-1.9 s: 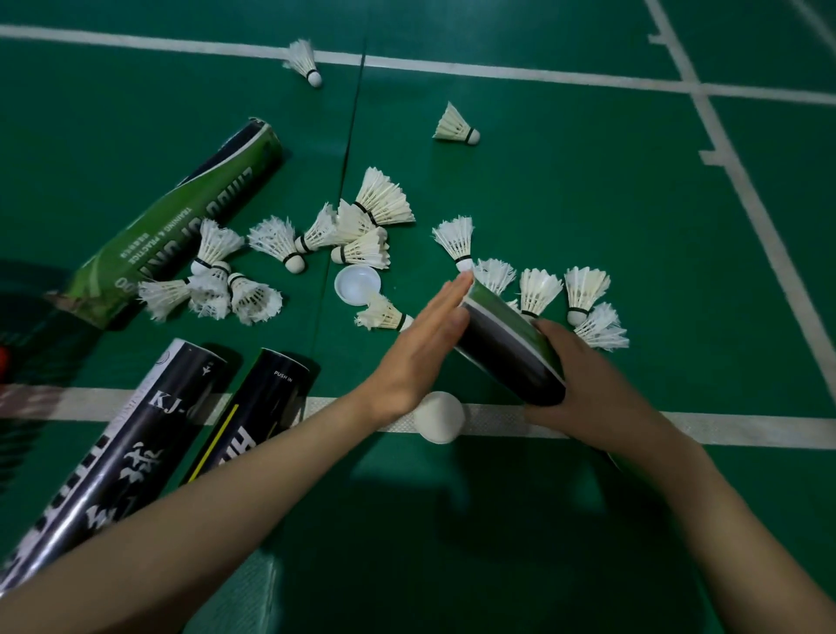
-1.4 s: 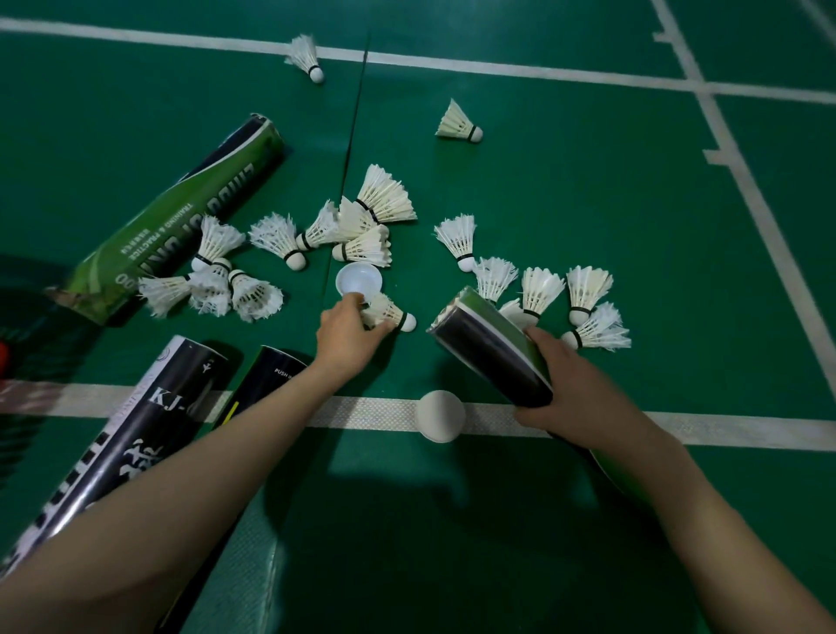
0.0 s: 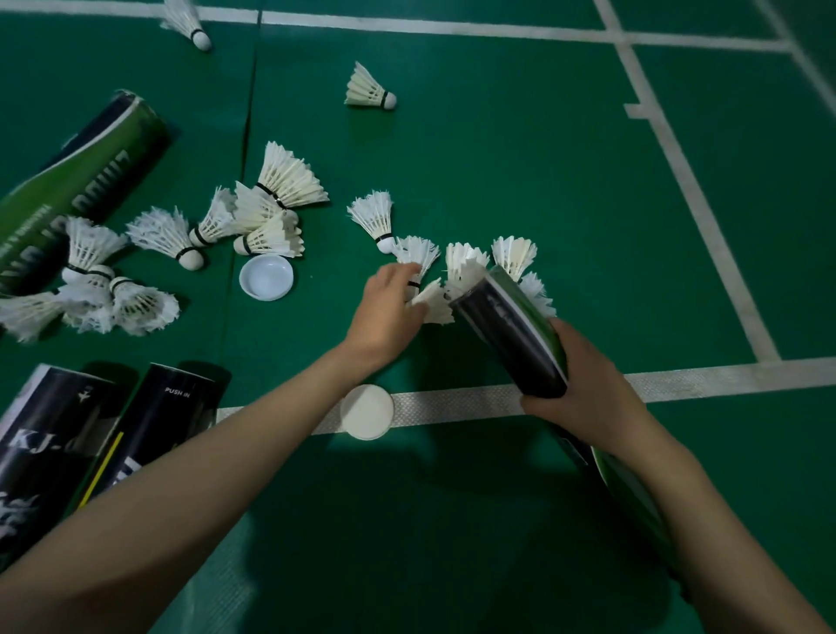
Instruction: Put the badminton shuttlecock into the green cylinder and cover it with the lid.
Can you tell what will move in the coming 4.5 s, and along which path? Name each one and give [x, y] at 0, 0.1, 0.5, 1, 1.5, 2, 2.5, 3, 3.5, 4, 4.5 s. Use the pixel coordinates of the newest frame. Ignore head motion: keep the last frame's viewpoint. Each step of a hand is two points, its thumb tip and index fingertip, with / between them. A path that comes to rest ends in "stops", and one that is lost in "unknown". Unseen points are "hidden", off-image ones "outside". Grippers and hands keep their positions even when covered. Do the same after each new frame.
green and black shuttlecock tube: [564, 412] [567, 416] [557, 416] [491, 393] [481, 383] [492, 384] [533, 393] [533, 389] [506, 411] [520, 407] [529, 398]
white feather shuttlecock: [432, 303] [433, 306] [410, 321] [304, 259] [326, 281] hidden hidden hidden hidden hidden hidden
white feather shuttlecock: [375, 218] [375, 218] [375, 218] [375, 218] [375, 218] [375, 218] [375, 218] [347, 242] [363, 294] hidden hidden
left hand: [423, 300]/[416, 262] [431, 317]/[429, 273] [400, 333]/[403, 299] [331, 265]/[311, 248] [321, 259]/[336, 224] [382, 260]/[406, 253] [379, 240]/[361, 186] [349, 242]/[332, 246] [342, 272]/[358, 243] [401, 277]/[424, 255] [402, 258]/[417, 214]
right hand: [513, 401]/[536, 317] [515, 405]/[537, 319] [509, 408]/[527, 324] [448, 404]/[457, 309] [440, 399]/[448, 296] [453, 393]/[465, 301] [468, 389]/[488, 298] [452, 381]/[487, 297] [429, 419]/[453, 317] [450, 409]/[471, 303] [466, 382]/[498, 293]

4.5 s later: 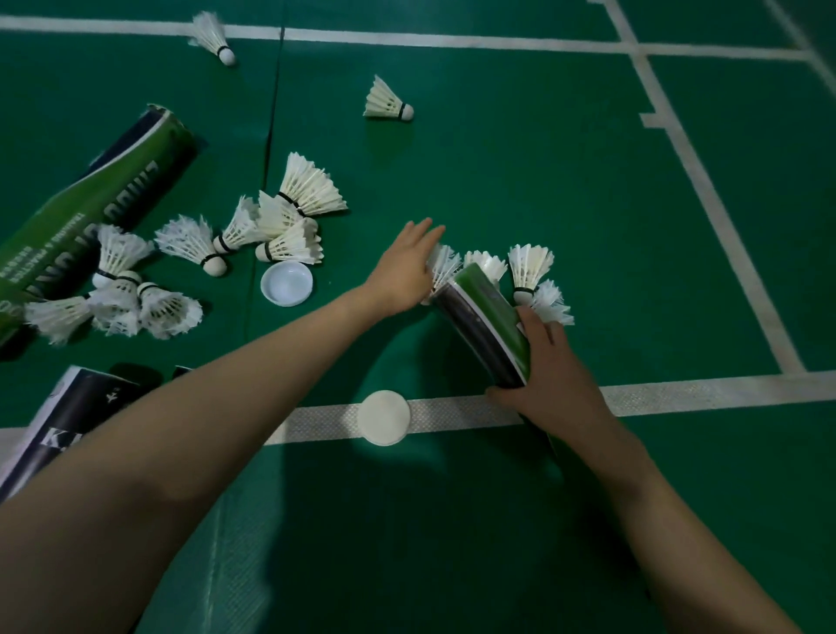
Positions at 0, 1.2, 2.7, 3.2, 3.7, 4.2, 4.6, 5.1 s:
green and black shuttlecock tube: [549, 405] [505, 438] [578, 435] [523, 429] [523, 431] [556, 431] [612, 428] [631, 438]
white feather shuttlecock: [443, 267] [375, 314] hidden hidden hidden hidden hidden hidden
white feather shuttlecock: [486, 267] [486, 267] [438, 295] [394, 292] [420, 291] hidden hidden hidden
white feather shuttlecock: [528, 269] [528, 269] [528, 269] [528, 269] [528, 269] [528, 269] [528, 269] [511, 275]
left hand: [421, 266]/[436, 223] [362, 276]/[399, 259] [426, 289]/[417, 288] [371, 299]/[378, 300] [400, 311]/[416, 311] [450, 271]/[455, 273] [515, 263]/[506, 245] [514, 266]/[508, 250]
right hand: [485, 388]/[517, 300] [440, 435]/[459, 323] [513, 405]/[557, 324] [461, 415]/[487, 315] [461, 419]/[485, 316] [493, 413]/[525, 315] [554, 394]/[596, 319] [573, 399]/[619, 328]

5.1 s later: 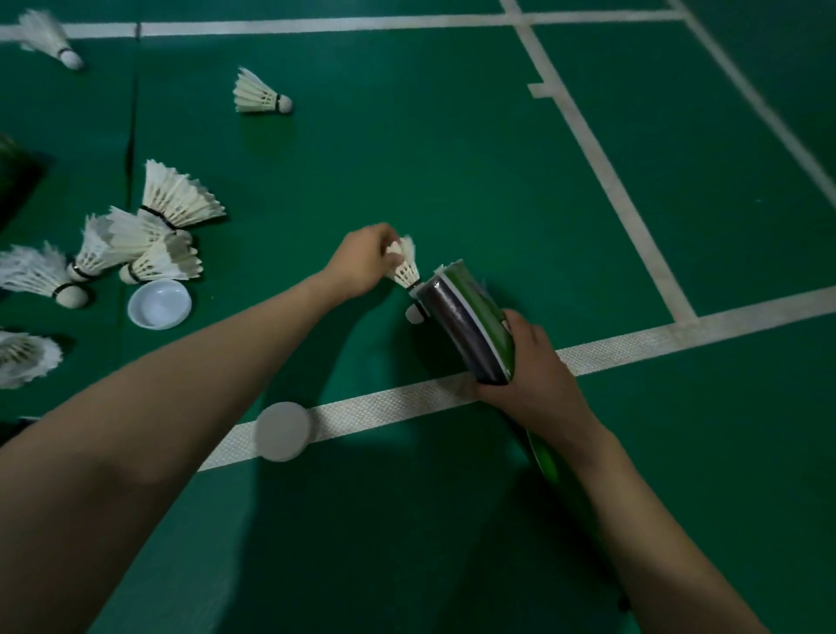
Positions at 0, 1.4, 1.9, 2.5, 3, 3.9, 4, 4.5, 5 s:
green and black shuttlecock tube: [522, 412] [382, 420] [455, 415] [532, 406] [551, 415] [381, 399] [378, 399] [364, 383] [352, 350]
white feather shuttlecock: [404, 263] [256, 310] hidden hidden hidden hidden hidden hidden hidden
white feather shuttlecock: [418, 312] [418, 312] [418, 312] [418, 312] [390, 300] [130, 331] [131, 330] [119, 311] [143, 277]
left hand: [401, 253]/[396, 237] [237, 333]/[248, 332] [313, 281]/[337, 299] [396, 279]/[418, 259] [395, 308]/[380, 294] [183, 323]/[211, 336] [183, 323]/[213, 337] [181, 305]/[186, 316] [132, 248]/[177, 261]
right hand: [465, 382]/[503, 303] [321, 431]/[337, 320] [405, 414]/[414, 310] [480, 391]/[503, 308] [479, 403]/[498, 317] [309, 416]/[305, 308] [306, 415]/[303, 308] [292, 403]/[289, 299] [275, 370]/[271, 274]

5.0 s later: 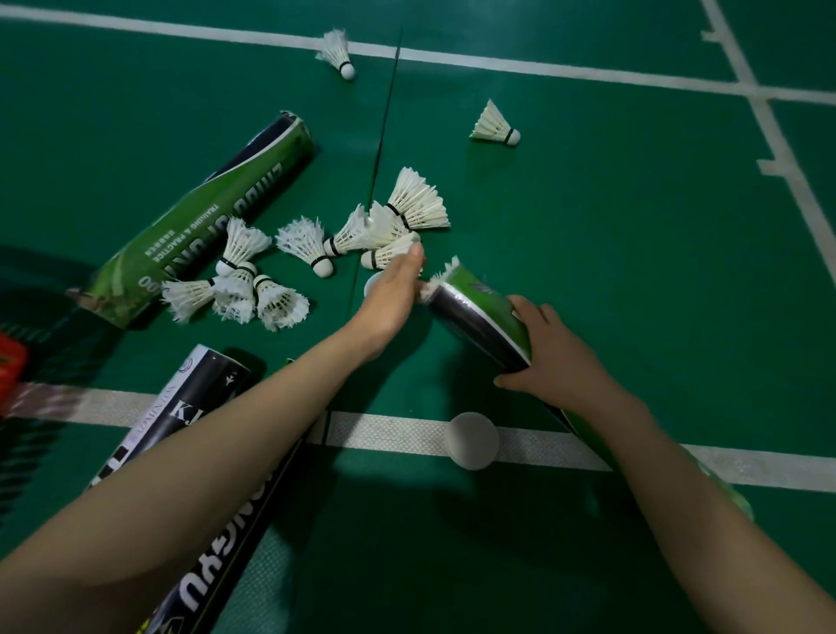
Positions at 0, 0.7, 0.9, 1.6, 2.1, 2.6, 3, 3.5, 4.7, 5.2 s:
green and black shuttlecock tube: [575, 390] [593, 407] [604, 411] [642, 442] [630, 391] [689, 325] [762, 368] [732, 375] [605, 438] [617, 446]
white round lid: [472, 441] [472, 441] [472, 441] [472, 441] [472, 441] [472, 441] [472, 441] [472, 441] [478, 440] [460, 325]
white feather shuttlecock: [391, 252] [431, 261] [439, 283] [509, 296] [556, 214] outside hidden hidden [436, 535] [436, 535]
left hand: [421, 247]/[429, 263] [425, 247]/[418, 258] [420, 266]/[417, 279] [496, 306]/[481, 322] [544, 232]/[527, 252] outside outside outside [463, 469]/[474, 417] [478, 338]/[459, 305]
right hand: [491, 384]/[507, 295] [507, 393]/[529, 306] [519, 398]/[544, 305] [559, 424]/[589, 323] [556, 378]/[605, 270] [601, 326]/[731, 209] [677, 341]/outside [631, 347]/[797, 225] [551, 437]/[579, 340] [557, 437]/[587, 338]

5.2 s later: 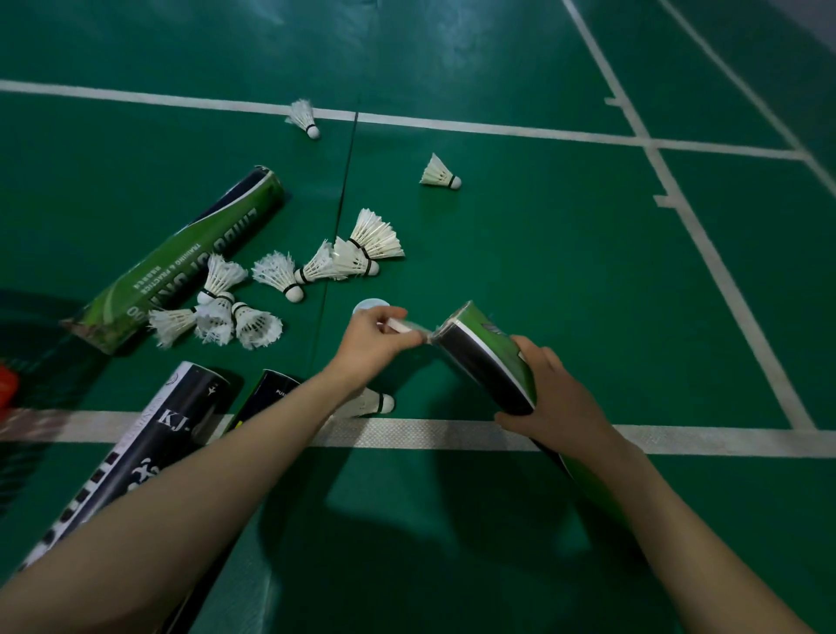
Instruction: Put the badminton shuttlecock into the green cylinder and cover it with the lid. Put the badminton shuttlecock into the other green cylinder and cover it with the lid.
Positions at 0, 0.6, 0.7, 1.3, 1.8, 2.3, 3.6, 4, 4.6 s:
green and black shuttlecock tube: [538, 416] [537, 415] [537, 416] [546, 413] [553, 426] [525, 421] [280, 490] [268, 491] [262, 443]
white round lid: [410, 329] [443, 318] [447, 320] [460, 316] [462, 322] [434, 300] [336, 307] [336, 314] [321, 325]
white feather shuttlecock: [366, 403] [366, 403] [366, 403] [366, 403] [366, 403] [366, 403] [366, 403] [327, 390] [304, 301]
left hand: [424, 338]/[409, 313] [431, 331]/[451, 315] [434, 331]/[458, 319] [463, 338]/[470, 313] [465, 347]/[474, 327] [449, 316]/[446, 308] [351, 430]/[310, 360] [335, 426]/[286, 350] [240, 288]/[227, 262]
right hand: [493, 414]/[510, 332] [492, 417]/[507, 336] [491, 418]/[506, 337] [498, 413]/[513, 331] [501, 419]/[514, 338] [466, 402]/[480, 323] [341, 292]/[336, 312] [378, 394]/[370, 385] [370, 338]/[366, 289]

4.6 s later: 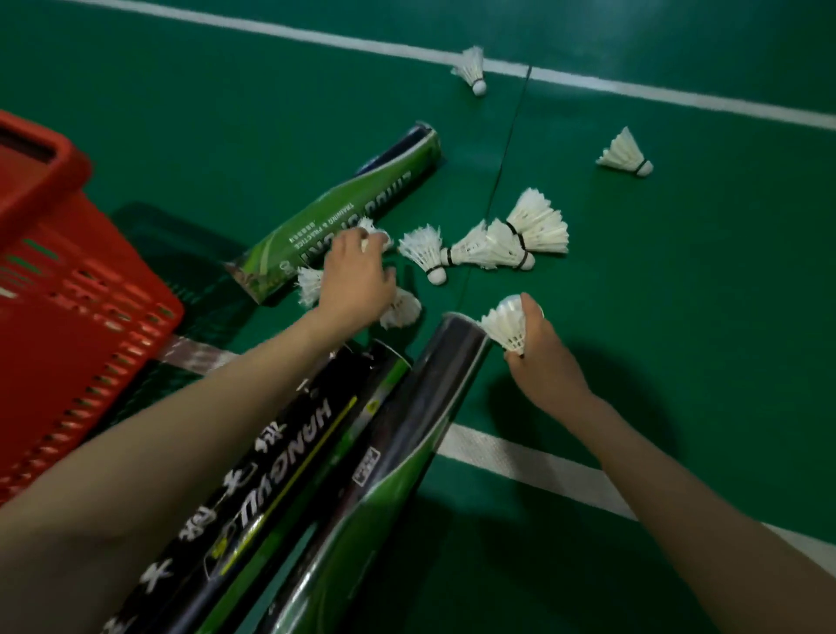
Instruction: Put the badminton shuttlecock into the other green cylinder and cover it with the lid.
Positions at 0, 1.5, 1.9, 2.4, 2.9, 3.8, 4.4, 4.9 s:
green and black shuttlecock tube: [340, 213] [477, 260] [445, 222] [497, 178] [488, 214] [482, 204] [417, 203] [413, 204]
white feather shuttlecock: [507, 325] [704, 236] [676, 165] [617, 116] [654, 150] [696, 76] hidden hidden
white feather shuttlecock: [537, 222] [537, 222] [537, 222] [537, 222] [537, 222] [537, 222] [537, 222] [595, 196]
left hand: [392, 266]/[383, 234] [425, 301]/[419, 245] [448, 261]/[446, 192] [542, 187]/[530, 162] [499, 250]/[499, 197] [476, 263]/[470, 206] [431, 238]/[430, 173] [432, 237]/[431, 173]
right hand: [515, 348]/[522, 291] [633, 268]/[671, 235] [618, 210]/[655, 214] [580, 174]/[614, 185] [621, 204]/[635, 206] [626, 140]/[667, 134] [559, 224]/[560, 214] [619, 183]/[614, 166]

